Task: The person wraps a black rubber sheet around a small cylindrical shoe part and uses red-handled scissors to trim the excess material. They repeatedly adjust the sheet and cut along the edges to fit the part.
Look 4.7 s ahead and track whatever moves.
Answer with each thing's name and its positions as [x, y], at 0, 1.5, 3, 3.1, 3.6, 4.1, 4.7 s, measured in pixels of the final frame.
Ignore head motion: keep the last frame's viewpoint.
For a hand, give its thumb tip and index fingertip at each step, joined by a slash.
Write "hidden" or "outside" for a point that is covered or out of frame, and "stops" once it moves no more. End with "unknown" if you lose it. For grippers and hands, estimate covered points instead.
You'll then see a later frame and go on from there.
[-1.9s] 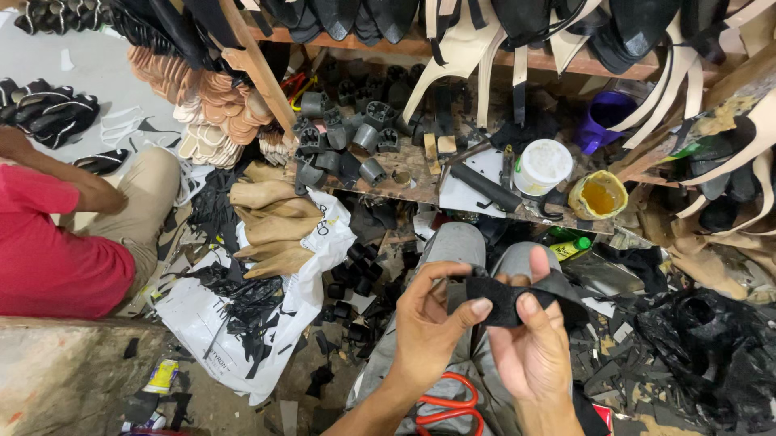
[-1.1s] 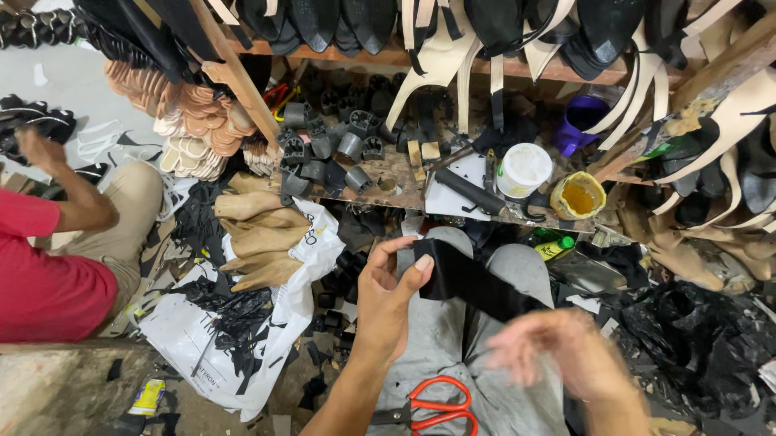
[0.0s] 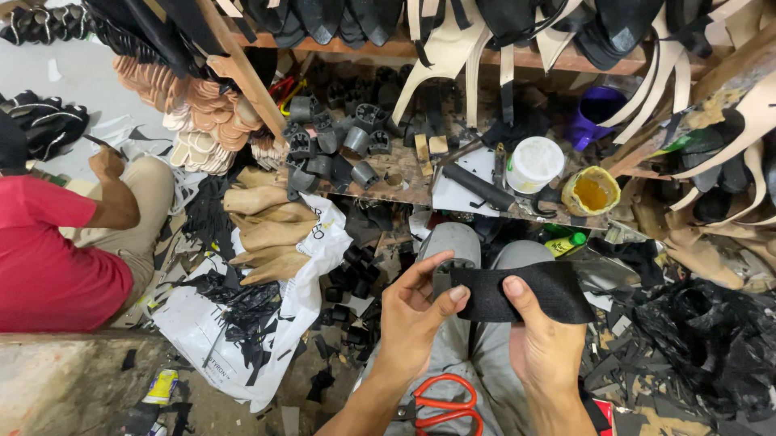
black rubber sheet strip: [527, 294] [534, 295] [509, 280] [514, 282] [503, 271] [522, 300] [545, 312]
small black cylindrical shoe heel: [453, 285] [466, 302] [455, 291] [457, 287] [458, 282] [460, 290] [473, 305]
left hand: [463, 293]/[452, 256] [464, 323]/[464, 268] [472, 311]/[451, 250] [468, 303]/[460, 256] [458, 290]/[451, 246] [487, 326]/[461, 268] [482, 342]/[462, 263]
right hand: [512, 286]/[524, 272] [511, 288]/[518, 278] [494, 287]/[503, 270] [498, 286]/[508, 271] [492, 275]/[495, 261] [496, 304]/[503, 294] [523, 300]/[542, 289]

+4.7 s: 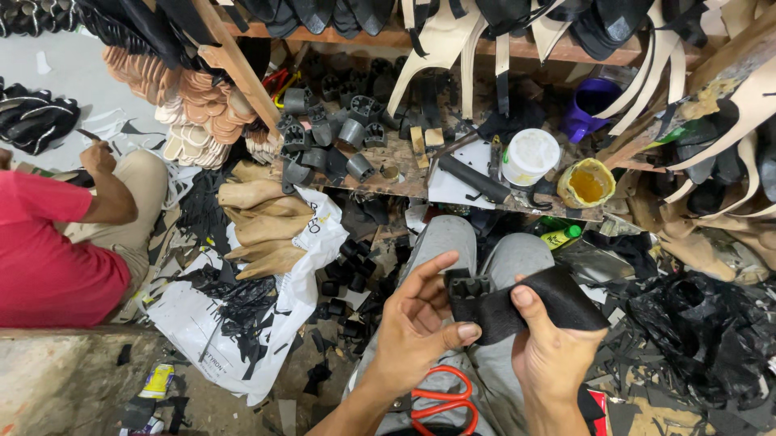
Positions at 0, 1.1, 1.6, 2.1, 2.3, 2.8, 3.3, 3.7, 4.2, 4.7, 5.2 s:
black rubber sheet strip: [540, 303] [518, 286] [524, 297] [531, 316] [542, 332] [531, 299] [527, 314] [516, 297] [518, 306] [519, 290] [501, 277]
small black cylindrical shoe heel: [468, 297] [461, 288] [461, 286] [457, 281] [459, 288] [463, 300] [464, 288] [457, 278] [459, 279] [463, 282] [448, 273]
left hand: [477, 332]/[457, 254] [457, 310]/[453, 253] [455, 294]/[461, 249] [475, 312]/[454, 253] [477, 317]/[460, 258] [469, 322]/[464, 265] [468, 309]/[451, 253] [459, 282]/[452, 239] [457, 282]/[453, 239] [469, 299]/[450, 236] [439, 271]/[447, 243]
right hand: [518, 292]/[537, 281] [494, 279]/[500, 270] [493, 285]/[503, 278] [492, 301]/[500, 295] [498, 313]/[520, 307] [499, 292]/[517, 279] [486, 293]/[494, 287] [480, 276]/[484, 266] [480, 282]/[486, 270] [485, 271]/[490, 267] [480, 275]/[473, 259]

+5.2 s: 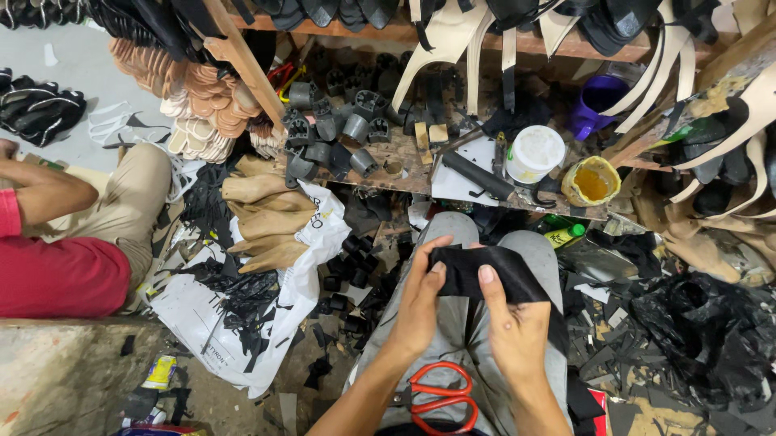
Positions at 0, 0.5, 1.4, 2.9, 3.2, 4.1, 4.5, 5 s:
black rubber sheet strip: [503, 274] [508, 275] [496, 303] [507, 315] [508, 317] [552, 334] stops
small black cylindrical shoe heel: [450, 269] [464, 305] [440, 275] [450, 309] [453, 320] [452, 295] [465, 294] [466, 279]
red-handled scissors: [424, 397] [424, 397] [564, 374] [529, 358] [516, 355] [454, 395] stops
left hand: [441, 267]/[450, 239] [472, 298]/[487, 282] [431, 291]/[441, 264] [441, 331]/[460, 290] [442, 342]/[464, 296] [446, 312]/[448, 266] [454, 294]/[467, 277] [456, 290]/[463, 255]
right hand: [483, 271]/[475, 256] [532, 259]/[500, 278] [549, 408]/[555, 367] [526, 407]/[539, 356] [509, 402]/[525, 359] [499, 320]/[514, 257] [466, 302]/[464, 269] [503, 296]/[496, 250]

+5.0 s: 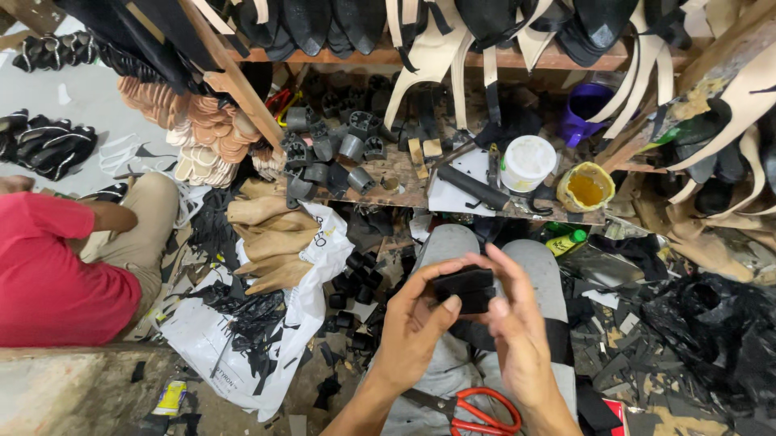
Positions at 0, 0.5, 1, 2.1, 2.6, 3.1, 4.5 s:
small black cylindrical shoe heel: [464, 289] [465, 294] [433, 284] [415, 284] [405, 274] [403, 279] [406, 290]
red-handled scissors: [458, 409] [458, 409] [458, 409] [467, 318] [472, 328] [459, 326] [464, 332]
left hand: [453, 301]/[459, 266] [464, 301]/[462, 275] [404, 267]/[422, 269] [395, 294]/[407, 260] [405, 288]/[396, 249] [419, 300]/[391, 260] [425, 315]/[399, 286]
right hand: [502, 305]/[493, 260] [484, 306]/[497, 268] [472, 301]/[456, 278] [442, 351]/[478, 299] [444, 345]/[478, 330] [433, 346]/[472, 338] [438, 355]/[481, 349]

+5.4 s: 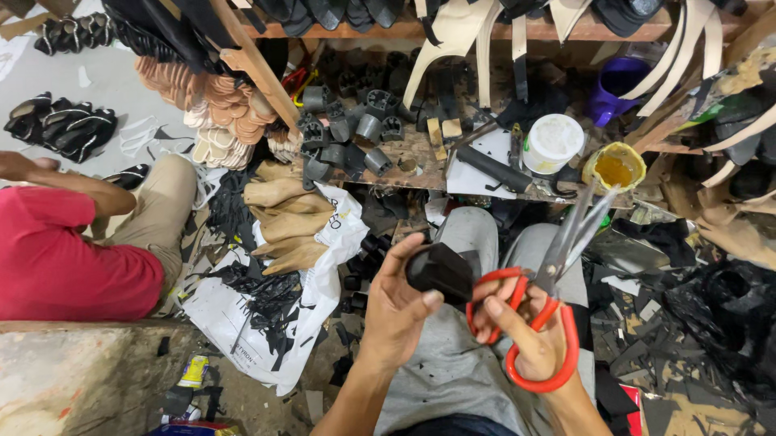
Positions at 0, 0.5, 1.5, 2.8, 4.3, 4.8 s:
small black cylindrical shoe heel: [438, 272] [448, 279] [415, 260] [407, 266] [451, 299] [439, 284]
red-handled scissors: [544, 281] [514, 296] [475, 307] [490, 294] [544, 268] [533, 302]
left hand: [438, 298]/[421, 239] [450, 295]/[438, 264] [440, 279]/[406, 242] [380, 258]/[416, 232] [462, 333]/[447, 270] [433, 304]/[447, 275]
right hand: [494, 304]/[497, 302] [471, 305]/[495, 289] [447, 323]/[487, 321] [466, 305]/[500, 315] [488, 288]/[508, 277] [478, 306]/[508, 292]

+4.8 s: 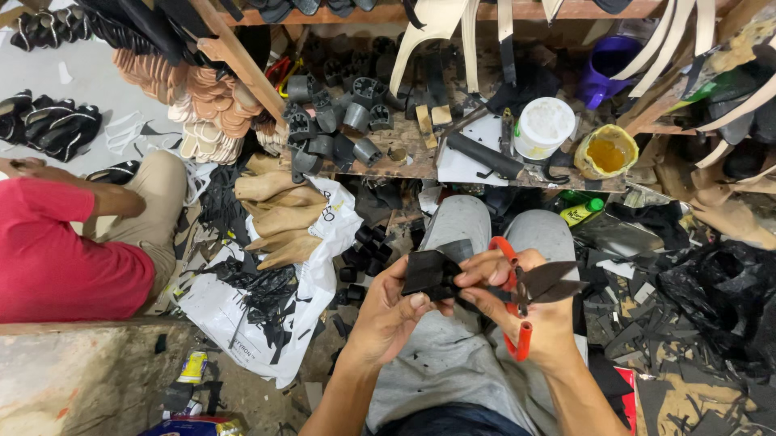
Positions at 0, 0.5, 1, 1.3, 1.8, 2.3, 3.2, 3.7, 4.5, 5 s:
small black cylindrical shoe heel: [430, 275] [418, 261] [413, 260] [412, 258] [394, 254] [438, 276] [459, 284] [462, 273] [461, 273] [453, 271]
red-handled scissors: [524, 291] [503, 286] [469, 288] [468, 287] [483, 311] [451, 382] stops
left hand: [424, 295]/[439, 265] [409, 278]/[415, 234] [409, 279]/[410, 237] [407, 276]/[410, 237] [397, 275]/[384, 231] [446, 307]/[427, 251] [464, 306]/[456, 262] [467, 303]/[458, 249] [468, 298]/[448, 255] [466, 290]/[437, 258]
right hand: [470, 296]/[500, 280] [466, 295]/[488, 266] [440, 323]/[480, 273] [442, 325]/[484, 280] [463, 315]/[489, 317] [495, 292]/[479, 268] [476, 268]/[449, 254] [489, 258]/[460, 245] [499, 256]/[453, 247] [471, 269]/[446, 242]

